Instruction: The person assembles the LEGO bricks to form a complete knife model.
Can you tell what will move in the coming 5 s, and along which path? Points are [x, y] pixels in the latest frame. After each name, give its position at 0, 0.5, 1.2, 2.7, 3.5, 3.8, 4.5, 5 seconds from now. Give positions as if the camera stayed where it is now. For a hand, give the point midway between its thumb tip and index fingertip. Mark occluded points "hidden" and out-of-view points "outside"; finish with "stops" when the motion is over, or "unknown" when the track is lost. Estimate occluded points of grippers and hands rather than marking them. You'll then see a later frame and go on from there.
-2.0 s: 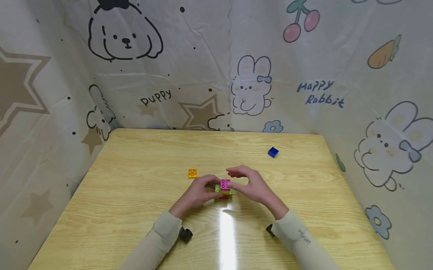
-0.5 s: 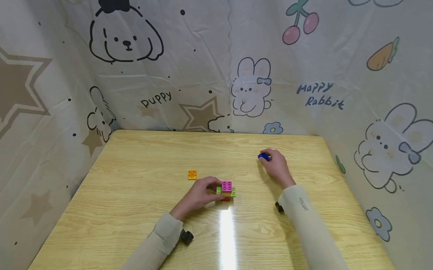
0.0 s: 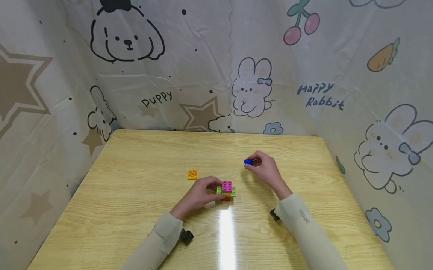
blue square LEGO brick: [248, 162] [241, 167] [237, 175] [229, 183] stops
right hand: [245, 162] [238, 165] [236, 173] [226, 182] stops

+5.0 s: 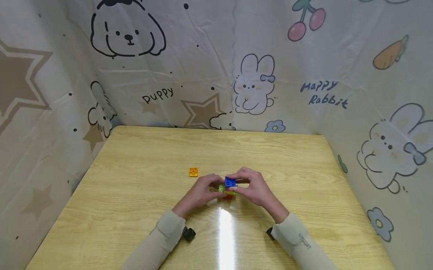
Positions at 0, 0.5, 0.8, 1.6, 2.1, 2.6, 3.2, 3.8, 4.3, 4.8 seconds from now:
left hand: [226, 188] [226, 189] [226, 189] [227, 188] [226, 188] [226, 188] [227, 188] [227, 188] [207, 170] [200, 169]
right hand: [227, 182] [227, 182] [227, 182] [227, 182] [227, 181] [227, 181] [231, 183] [233, 190] stops

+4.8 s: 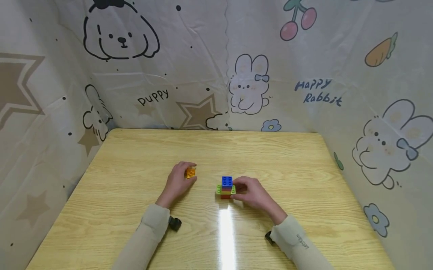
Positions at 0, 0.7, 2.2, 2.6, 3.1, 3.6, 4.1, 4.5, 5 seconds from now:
yellow sloped LEGO brick: [191, 173] [192, 174] [198, 174] [197, 173] [198, 171] [207, 166] [221, 174] [224, 176] [227, 177]
left hand: [197, 170] [198, 172] [199, 170] [200, 171] [201, 169] [205, 165] [218, 172] [222, 175] [225, 177]

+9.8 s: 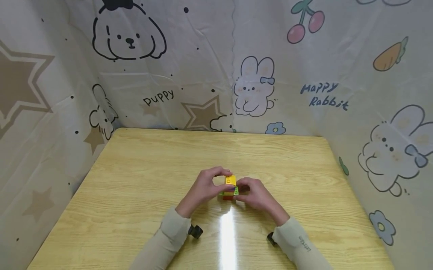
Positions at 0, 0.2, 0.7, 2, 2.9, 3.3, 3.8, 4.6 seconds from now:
blue square LEGO brick: hidden hidden hidden hidden [230, 187] [230, 186] [229, 179] [229, 169]
yellow sloped LEGO brick: [231, 180] [231, 180] [231, 180] [231, 180] [231, 180] [231, 178] [229, 171] [229, 162]
red, green, yellow and pink LEGO stack: [229, 194] [229, 193] [230, 194] [229, 194] [229, 193] [230, 192] [228, 188] [228, 182]
left hand: [232, 181] [232, 181] [232, 182] [232, 181] [225, 187] [226, 186] [226, 181] [225, 173]
right hand: [232, 192] [232, 192] [232, 192] [232, 191] [233, 191] [233, 191] [231, 186] [230, 179]

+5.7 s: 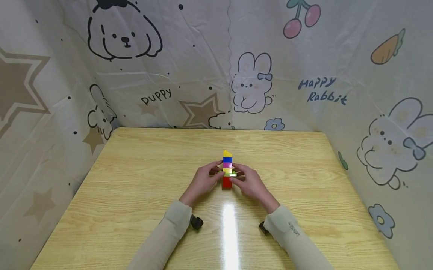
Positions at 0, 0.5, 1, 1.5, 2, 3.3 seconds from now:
left hand: [223, 165] [223, 164] [222, 166] [223, 168] [222, 168] [188, 155]
right hand: [230, 170] [229, 170] [227, 170] [225, 172] [225, 172] [252, 160]

